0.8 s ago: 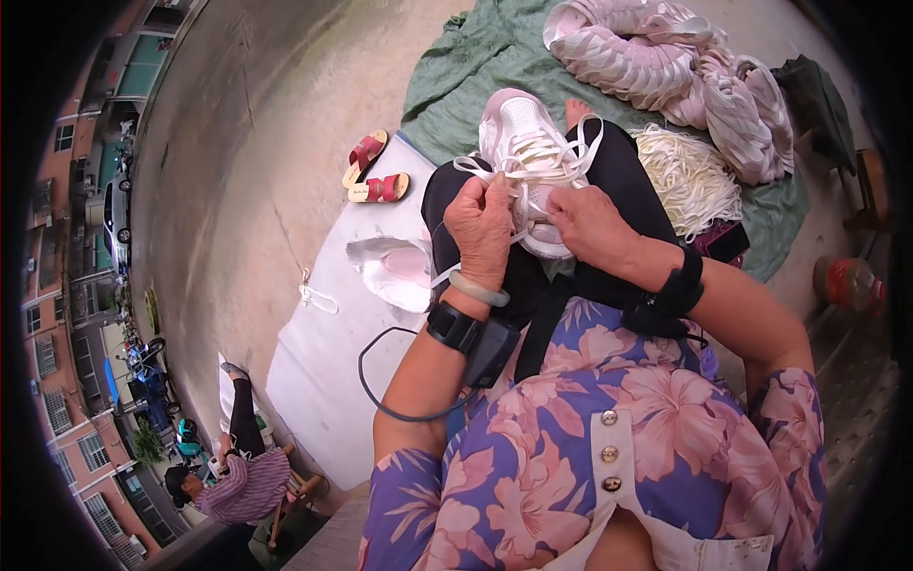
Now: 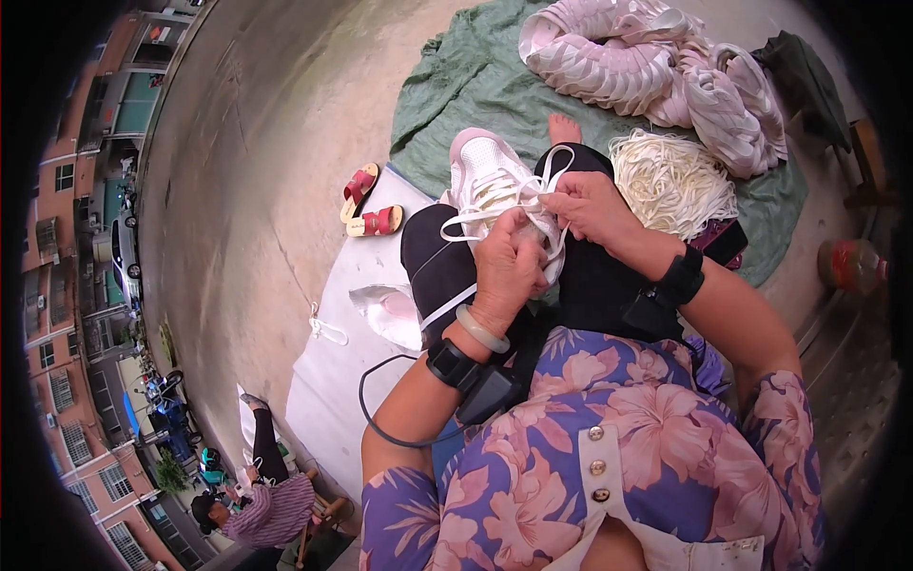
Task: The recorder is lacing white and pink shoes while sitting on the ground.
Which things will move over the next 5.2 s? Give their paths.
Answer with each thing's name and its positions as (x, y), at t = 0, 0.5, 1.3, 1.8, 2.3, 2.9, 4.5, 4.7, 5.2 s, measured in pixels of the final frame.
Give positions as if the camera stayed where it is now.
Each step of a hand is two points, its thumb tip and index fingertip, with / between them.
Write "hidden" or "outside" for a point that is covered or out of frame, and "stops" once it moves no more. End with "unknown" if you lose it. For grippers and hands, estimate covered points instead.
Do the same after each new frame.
laced white and pink shoe upper: (499, 200) (501, 204) (522, 209) (525, 209) (500, 219) hidden hidden hidden hidden
white shoelace: (514, 200) (516, 204) (529, 214) (532, 206) (509, 219) hidden hidden hidden hidden
unlaced white and pink shoe upper: (389, 313) (389, 313) (394, 311) (356, 285) (387, 234) (479, 240) (507, 235) (502, 241) (500, 249)
left hand: (535, 235)/(542, 229) (527, 244)/(534, 251) (378, 325)/(373, 327) (367, 320)/(373, 308) (364, 292)/(382, 283) (499, 337)/(482, 319) (482, 287)/(464, 242) (479, 295)/(462, 250) (462, 280)/(443, 258)
right hand: (542, 198)/(552, 214) (551, 204)/(552, 209) (590, 181)/(576, 180) (597, 178)/(584, 177) (543, 232)/(543, 207) (524, 212)/(525, 200) (549, 262)/(562, 256) (586, 200)/(581, 210) (641, 238)/(639, 237)

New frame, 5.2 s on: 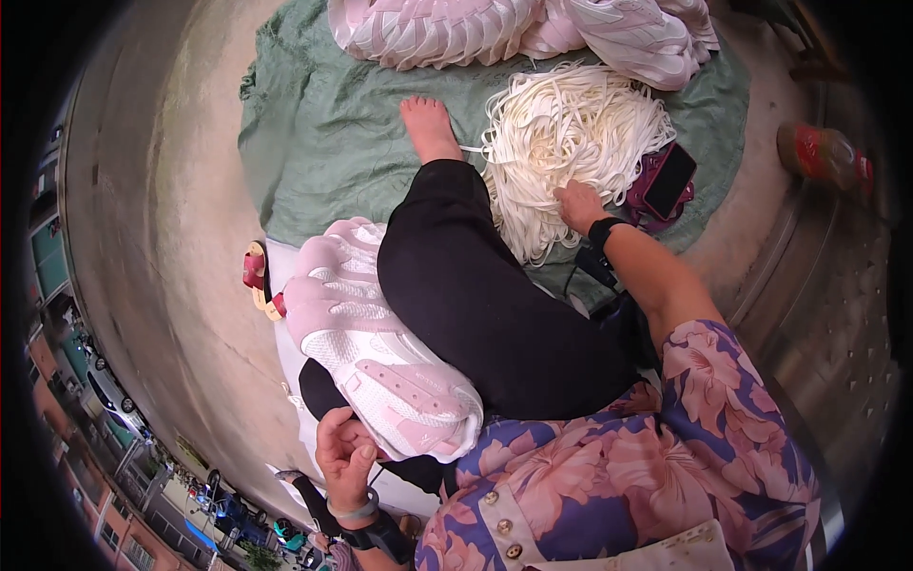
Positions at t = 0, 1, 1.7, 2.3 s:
white shoelace: hidden (462, 491) (400, 395) (408, 371)
left hand: (372, 448)/(347, 407) (478, 510)/(485, 455) (393, 427)/(392, 413) (388, 427)/(390, 421)
right hand: (563, 202)/(560, 200) (478, 508)/(474, 501) (414, 364)/(402, 338) (442, 289)/(461, 288)

